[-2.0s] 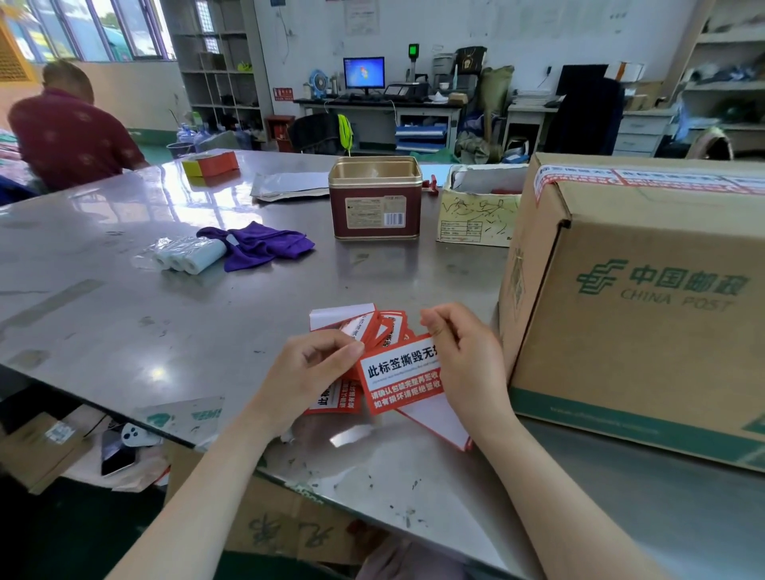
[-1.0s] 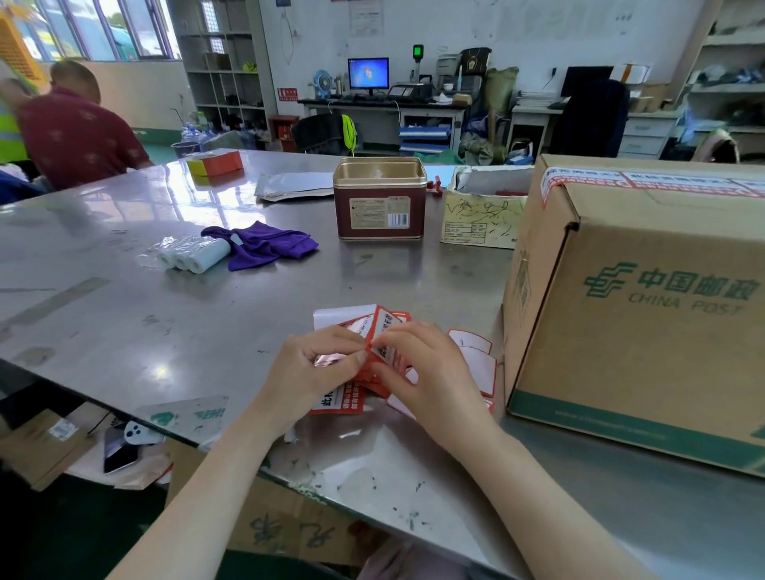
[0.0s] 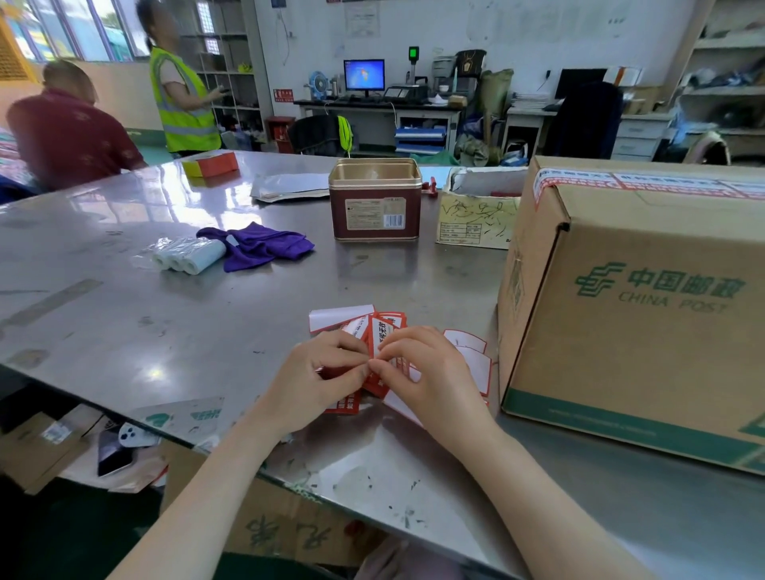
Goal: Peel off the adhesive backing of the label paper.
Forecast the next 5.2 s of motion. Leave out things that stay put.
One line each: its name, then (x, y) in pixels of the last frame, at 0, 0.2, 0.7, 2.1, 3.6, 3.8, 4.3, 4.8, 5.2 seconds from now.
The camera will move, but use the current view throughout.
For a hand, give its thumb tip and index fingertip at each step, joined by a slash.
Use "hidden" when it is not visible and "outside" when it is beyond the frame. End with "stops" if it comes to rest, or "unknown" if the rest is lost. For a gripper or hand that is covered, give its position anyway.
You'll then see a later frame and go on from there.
red and white label sticker: (381, 349) (381, 349) (385, 349) (393, 341) (397, 323) (402, 324) (405, 307) (391, 306) (394, 312)
white label backing paper: hidden hidden (374, 358) (364, 344) (341, 312) (330, 319) (319, 323) (295, 328) (295, 328)
left hand: (372, 367)/(386, 358) (374, 367)/(387, 357) (369, 355)/(375, 357) (349, 346)/(367, 342) (302, 320)/(309, 303) (295, 326)/(299, 306) (305, 335)/(295, 315) (386, 323)/(370, 291) (391, 315)/(389, 315)
right hand: (371, 360)/(374, 364) (373, 360)/(374, 361) (382, 356)/(379, 365) (383, 354)/(380, 363) (427, 311)/(433, 293) (432, 309)/(435, 289) (436, 309)/(434, 289) (436, 333)/(415, 296) (433, 335)/(412, 299)

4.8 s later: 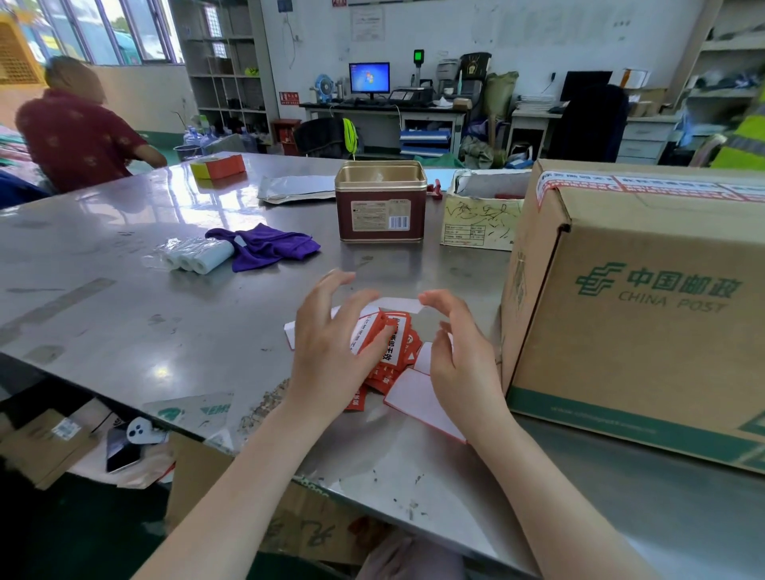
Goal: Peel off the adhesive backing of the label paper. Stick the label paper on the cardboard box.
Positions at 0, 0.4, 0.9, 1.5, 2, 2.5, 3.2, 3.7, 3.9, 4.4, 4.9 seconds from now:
red and white label sticker: (396, 305) (399, 311) (415, 311) (403, 261) (590, 131) outside outside outside outside outside outside
left hand: (392, 321)/(376, 291) (396, 314)/(394, 314) (390, 293)/(388, 293) (359, 242)/(376, 251) (531, 100)/(535, 136) outside outside outside outside outside outside
right hand: (440, 332)/(420, 296) (437, 334)/(417, 299) (442, 313)/(448, 282) (448, 253)/(440, 254) (690, 74)/(669, 123) outside outside outside outside outside outside

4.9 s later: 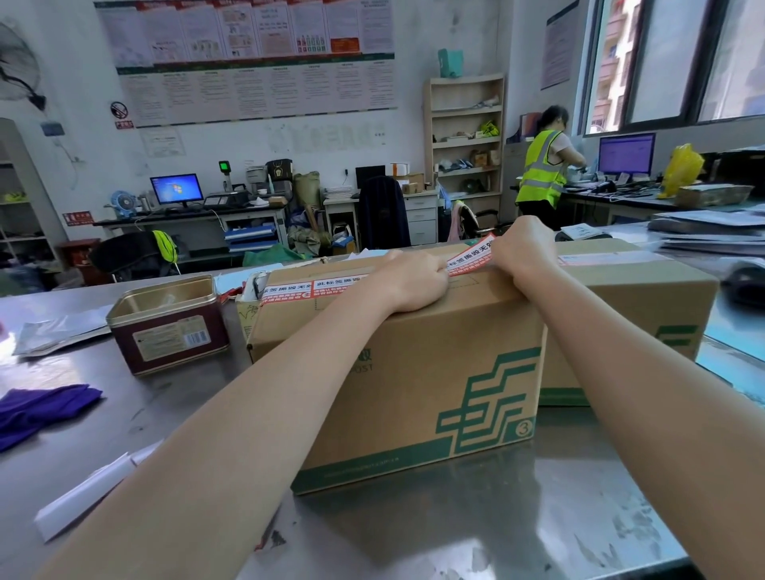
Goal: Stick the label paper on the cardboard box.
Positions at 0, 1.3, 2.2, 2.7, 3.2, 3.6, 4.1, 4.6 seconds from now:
red and white label sticker: (467, 257) (476, 252) (479, 255) (484, 257) (465, 262) (450, 265) (462, 265) (456, 265)
left hand: (440, 263)/(440, 279) (496, 279)/(476, 262) (511, 278)/(486, 258) (509, 282)/(483, 261) (476, 290)/(461, 264) (456, 289)/(441, 265) (479, 280)/(462, 261) (465, 276)/(450, 265)
right hand: (507, 239)/(508, 241) (498, 228)/(499, 236) (502, 230)/(504, 241) (502, 241)/(503, 255) (502, 242)/(499, 262) (484, 244)/(468, 273) (471, 257)/(466, 274) (456, 241)/(459, 270)

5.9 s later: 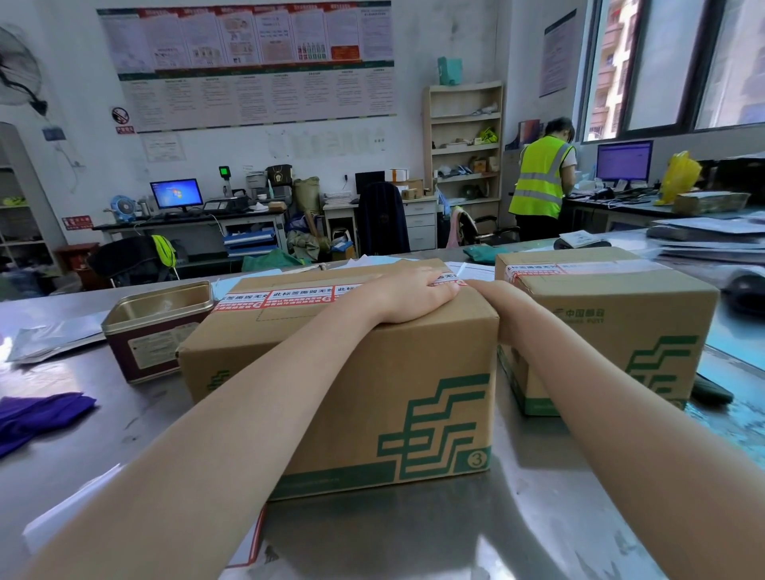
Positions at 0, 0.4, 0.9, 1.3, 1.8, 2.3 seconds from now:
red and white label sticker: (449, 280) (449, 280) (449, 279) (450, 279) (429, 284) (408, 252)
China Post cardboard box: (348, 374) (348, 374) (348, 374) (345, 394) (336, 410) (341, 309)
left hand: (457, 283)/(445, 276) (456, 282)/(446, 275) (454, 280)/(445, 275) (423, 276)/(410, 297) (275, 295)/(259, 299) (270, 269)/(259, 277)
right hand: (455, 285)/(448, 291) (459, 277)/(456, 286) (457, 276)/(451, 283) (468, 279)/(463, 298) (467, 293)/(454, 304) (439, 254)/(440, 258)

